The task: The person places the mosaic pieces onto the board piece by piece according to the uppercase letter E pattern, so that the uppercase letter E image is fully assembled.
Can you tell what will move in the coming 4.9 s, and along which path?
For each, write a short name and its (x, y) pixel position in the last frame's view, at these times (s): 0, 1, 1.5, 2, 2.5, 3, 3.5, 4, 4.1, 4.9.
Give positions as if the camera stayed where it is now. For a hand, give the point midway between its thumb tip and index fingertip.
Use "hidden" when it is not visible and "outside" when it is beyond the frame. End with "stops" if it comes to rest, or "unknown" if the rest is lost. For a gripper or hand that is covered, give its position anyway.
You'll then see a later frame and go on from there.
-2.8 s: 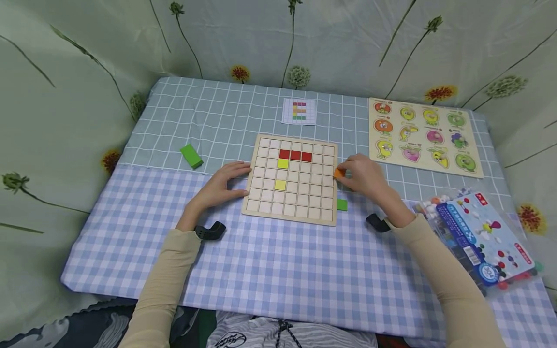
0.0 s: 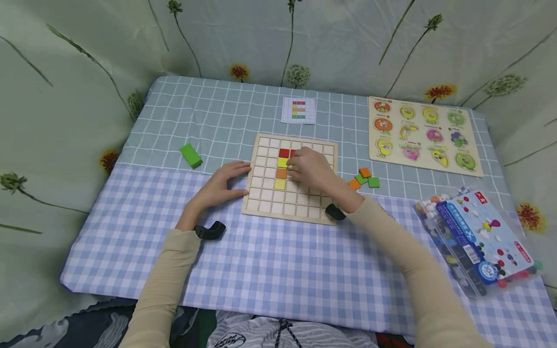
orange square tile: (365, 172) (364, 171) (364, 171) (365, 171) (365, 172) (365, 174) (350, 170) (332, 169) (328, 169) (301, 174)
right hand: (286, 170) (342, 169) (354, 168) (357, 171) (362, 174) (364, 175) (349, 170) (331, 170) (327, 171) (299, 174)

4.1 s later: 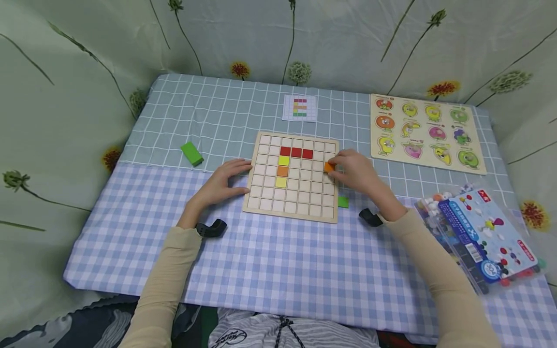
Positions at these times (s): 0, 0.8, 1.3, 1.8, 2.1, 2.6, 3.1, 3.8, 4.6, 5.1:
orange square tile: (329, 167) (302, 172) (298, 172) stops
right hand: (328, 169) (300, 173) (294, 174) (290, 175) (294, 172) (313, 173) (330, 175) (348, 177) (351, 182) (355, 185)

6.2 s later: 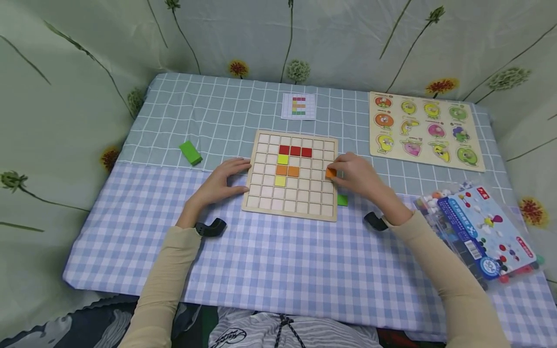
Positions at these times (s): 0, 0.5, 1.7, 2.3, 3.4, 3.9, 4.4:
orange square tile: (331, 173) (320, 173) (304, 172) stops
right hand: (328, 174) (317, 173) (300, 173) (315, 175) (340, 188) (340, 193) (339, 200)

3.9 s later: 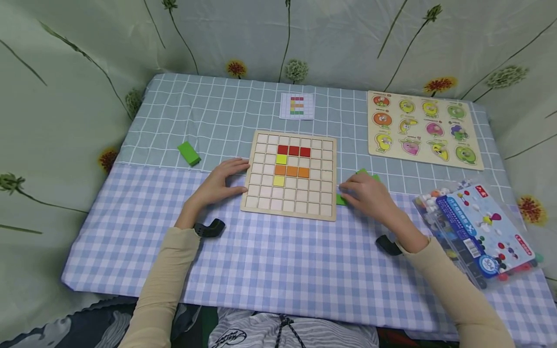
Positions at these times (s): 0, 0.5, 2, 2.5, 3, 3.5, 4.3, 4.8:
green square tile: (341, 199) (341, 198) (300, 189) (284, 191) (279, 192) stops
right hand: (339, 192) (338, 199) (296, 189) (281, 192) (275, 193) (270, 194) (314, 176) (341, 174)

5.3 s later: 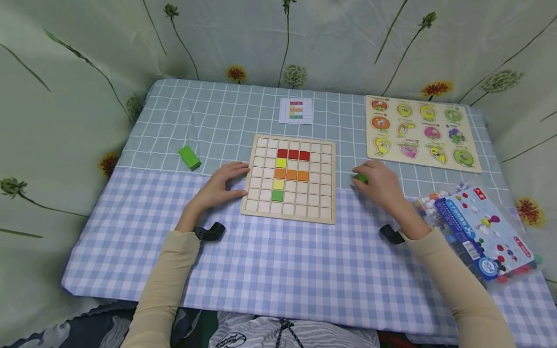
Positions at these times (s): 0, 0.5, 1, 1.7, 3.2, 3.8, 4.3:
green square tile: (361, 177) (363, 177) (364, 176) (354, 176) (303, 189) (294, 195) (289, 196)
right hand: (352, 176) (355, 177) (359, 176) (351, 177) (298, 191) (289, 196) (284, 198)

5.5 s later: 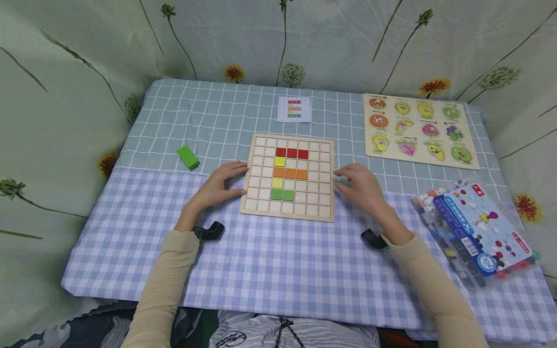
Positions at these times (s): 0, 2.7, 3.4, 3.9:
green square tile: hidden (362, 180) (327, 189) hidden
right hand: (332, 178) (362, 181) (327, 189) unknown

